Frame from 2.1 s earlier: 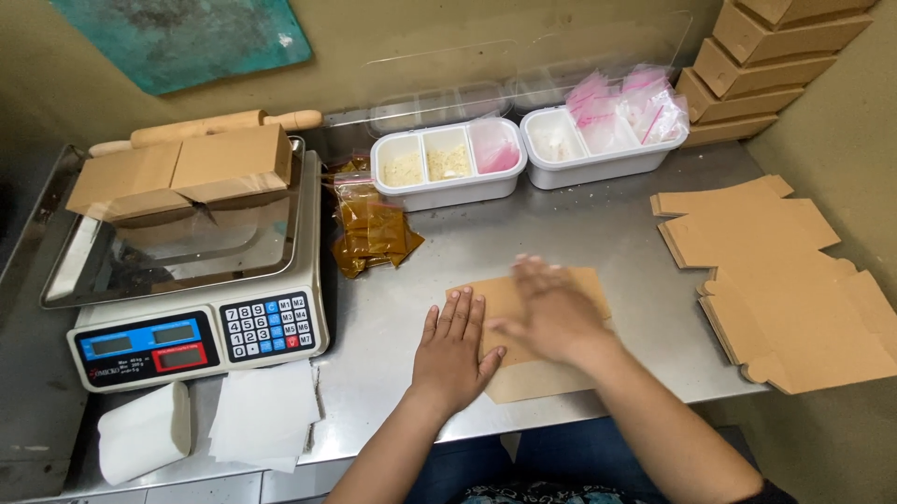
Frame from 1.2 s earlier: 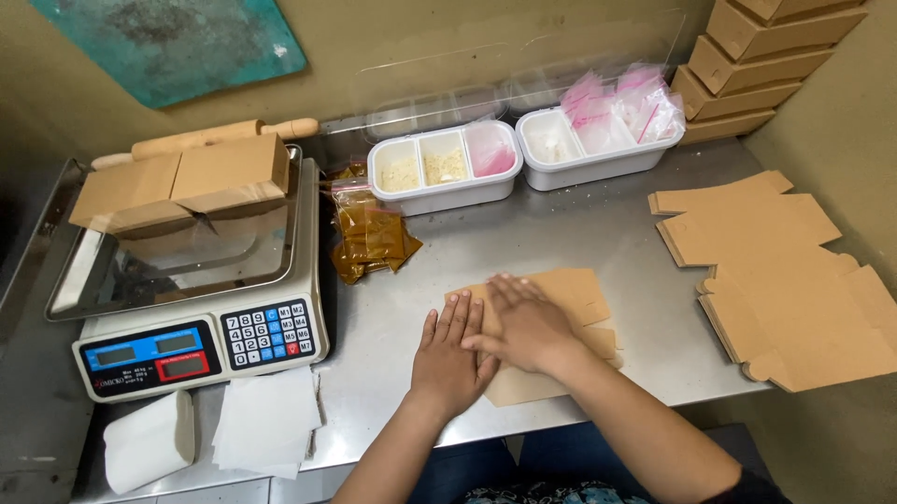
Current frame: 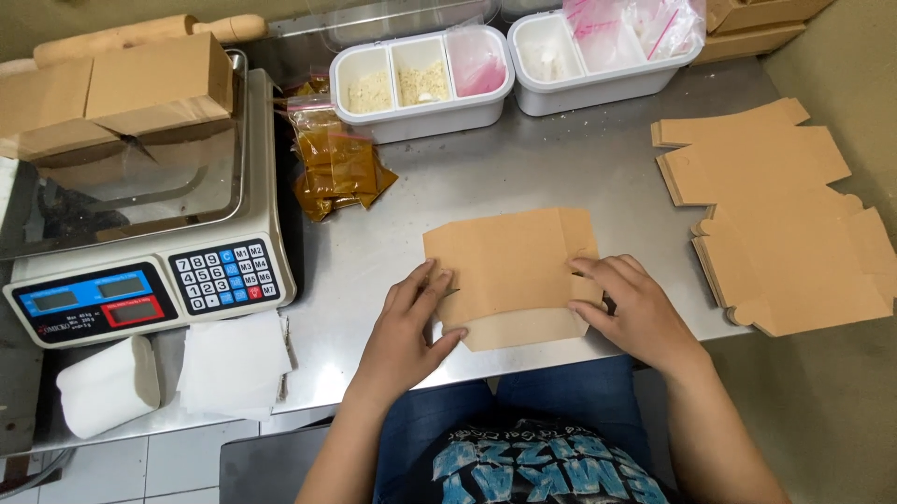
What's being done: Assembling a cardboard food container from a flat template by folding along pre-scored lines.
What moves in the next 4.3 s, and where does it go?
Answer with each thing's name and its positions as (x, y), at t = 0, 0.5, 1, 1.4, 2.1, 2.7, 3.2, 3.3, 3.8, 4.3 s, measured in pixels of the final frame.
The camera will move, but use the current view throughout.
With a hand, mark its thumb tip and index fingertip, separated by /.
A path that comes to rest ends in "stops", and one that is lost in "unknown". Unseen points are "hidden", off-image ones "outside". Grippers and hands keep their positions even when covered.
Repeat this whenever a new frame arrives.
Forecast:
brown cardboard box template: (513, 277) (523, 272) (505, 239) (503, 245) (504, 253) (503, 257) stops
left hand: (463, 334)/(448, 275) (452, 292)/(459, 264) (427, 151)/(435, 144) (435, 166)/(439, 157) (444, 192)/(446, 192) (447, 214)/(449, 192) (459, 216)/(452, 202) stops
right hand: (575, 308)/(569, 266) (579, 284)/(583, 232) (543, 132)/(540, 126) (521, 148)/(522, 146) (525, 179)/(525, 176) (494, 188)/(502, 177) (454, 200)/(445, 181) (473, 196)/(465, 176) (453, 201)/(448, 185) (447, 190)/(454, 183)

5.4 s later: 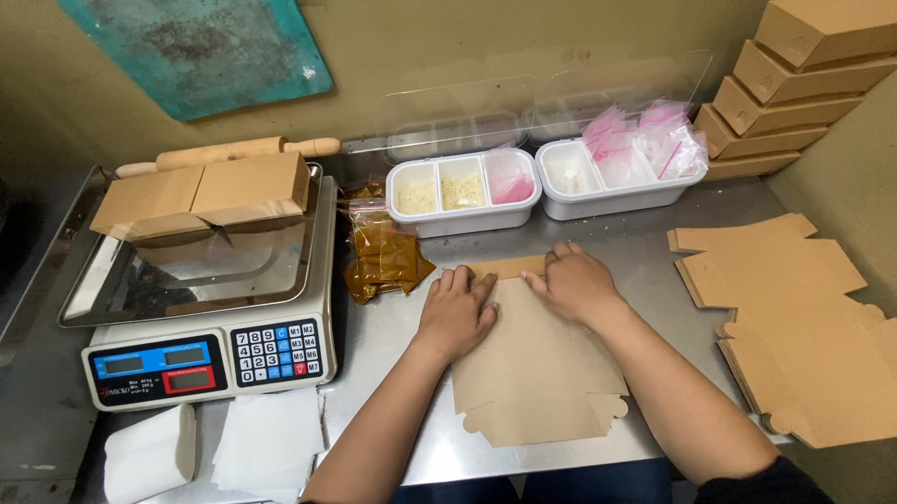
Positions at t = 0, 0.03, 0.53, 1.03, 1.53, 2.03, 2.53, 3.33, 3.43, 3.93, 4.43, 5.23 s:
brown cardboard box template: (533, 350) (533, 350) (531, 352) (533, 351) (529, 353) (533, 352) (532, 350) (533, 347) (533, 349) (532, 351) (529, 345) (532, 325)
left hand: (495, 306)/(492, 280) (495, 306)/(492, 280) (495, 308)/(492, 280) (497, 307)/(493, 280) (492, 310)/(485, 299) (497, 309)/(492, 282) (494, 309)/(491, 281) (492, 310)/(491, 282) (493, 310)/(491, 282) (493, 311)/(491, 285) (469, 270)/(469, 256) (462, 330)/(446, 297)
right hand: (523, 271)/(549, 265) (524, 271)/(551, 264) (518, 276)/(529, 268) (530, 270)/(554, 268) (486, 289)/(486, 275) (519, 258)/(524, 257) (535, 262)/(540, 265) (557, 252)/(572, 265) (539, 256)/(549, 259) (515, 271)/(519, 268) (553, 264)/(554, 250) (649, 317)/(636, 283)

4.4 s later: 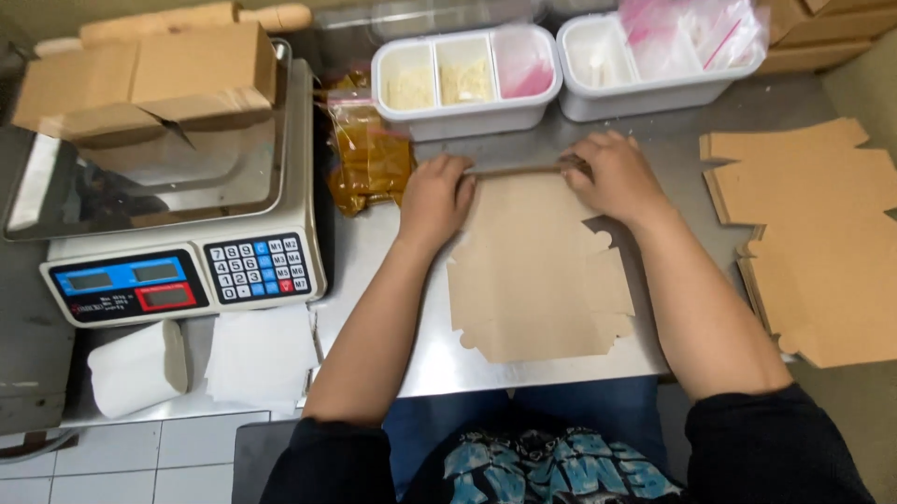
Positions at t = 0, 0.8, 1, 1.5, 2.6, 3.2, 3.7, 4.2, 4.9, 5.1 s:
brown cardboard box template: (533, 263) (542, 243) (546, 242) (534, 238) (530, 232) stops
left hand: (469, 179)/(471, 162) (462, 247)/(445, 210) (505, 314)/(490, 279) (591, 311)/(576, 251) (560, 297)/(554, 255) stops
right hand: (567, 172)/(569, 156) (680, 236)/(665, 196) (717, 293)/(679, 266) (729, 284)/(684, 264) (567, 298)/(579, 273) (564, 293)/(582, 271) (569, 321)/(587, 297) (568, 324)/(589, 298) (570, 332)/(590, 303) (563, 304)/(584, 280)

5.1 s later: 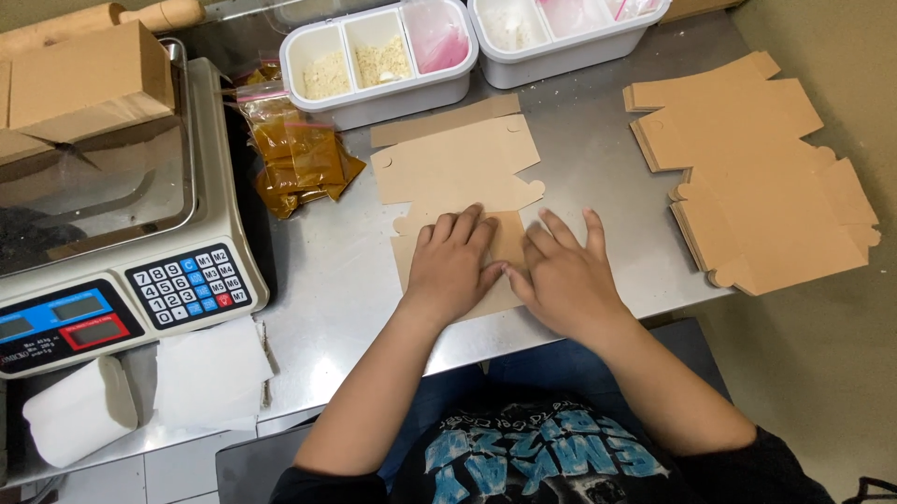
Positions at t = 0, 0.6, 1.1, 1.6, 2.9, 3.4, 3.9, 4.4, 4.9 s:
left hand: (505, 265)/(491, 226) (506, 263)/(491, 226) (508, 264)/(491, 225) (535, 282)/(495, 227) (523, 288)/(494, 226) (520, 287)/(494, 226) (525, 285)/(494, 226) (528, 285)/(495, 226) (515, 281)/(493, 226)
right hand: (506, 272)/(525, 246) (559, 282)/(565, 238) (556, 302)/(559, 251) (535, 316)/(532, 283) (526, 285)/(527, 246) (514, 254)/(512, 217) (526, 293)/(527, 260) (534, 318)/(538, 285) (504, 263)/(510, 227)

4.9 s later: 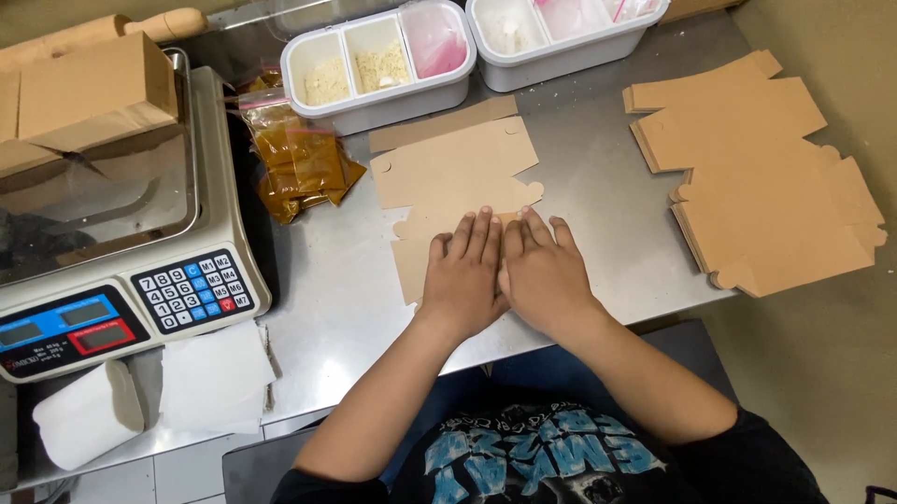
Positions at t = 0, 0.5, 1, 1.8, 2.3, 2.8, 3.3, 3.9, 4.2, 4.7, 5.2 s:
left hand: (516, 282)/(494, 227) (525, 285)/(495, 226) (526, 286)/(494, 225) (420, 294)/(373, 250) (390, 278)/(366, 242) (422, 281)/(415, 241) (468, 320)/(449, 279) (475, 304)/(440, 264) (474, 307)/(442, 269) (488, 333)/(450, 289) (479, 287)/(437, 249)
right hand: (504, 264)/(511, 228) (525, 270)/(539, 219) (514, 266)/(520, 218) (453, 313)/(460, 244) (452, 314)/(460, 245) (454, 314)/(452, 244) (462, 311)/(456, 250) (470, 309)/(457, 253) (464, 310)/(458, 249) (460, 306)/(455, 243) (466, 305)/(459, 249)

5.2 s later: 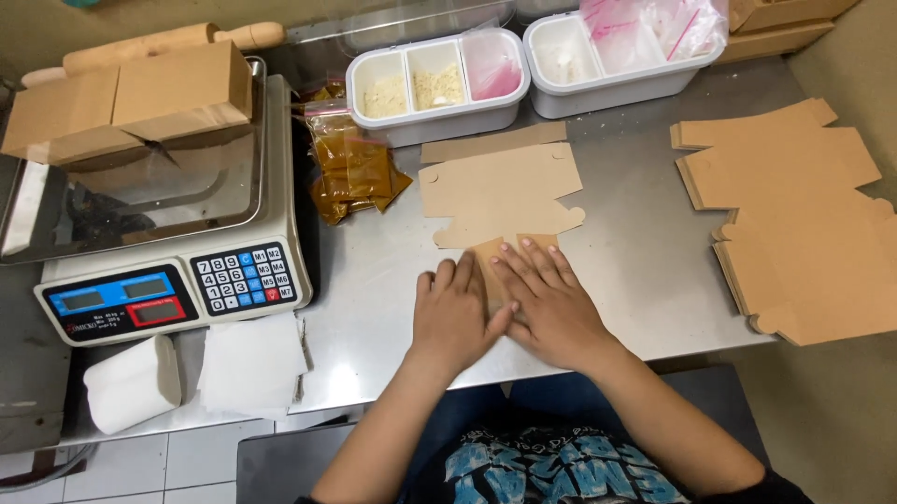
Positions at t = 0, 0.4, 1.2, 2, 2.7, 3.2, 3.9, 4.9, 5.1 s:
left hand: (513, 305)/(473, 265) (520, 329)/(478, 286) (509, 316)/(474, 274) (495, 318)/(457, 289) (488, 336)/(486, 313) (497, 352)/(474, 302) (517, 401)/(479, 331) (529, 311)/(476, 256) (534, 328)/(480, 270)

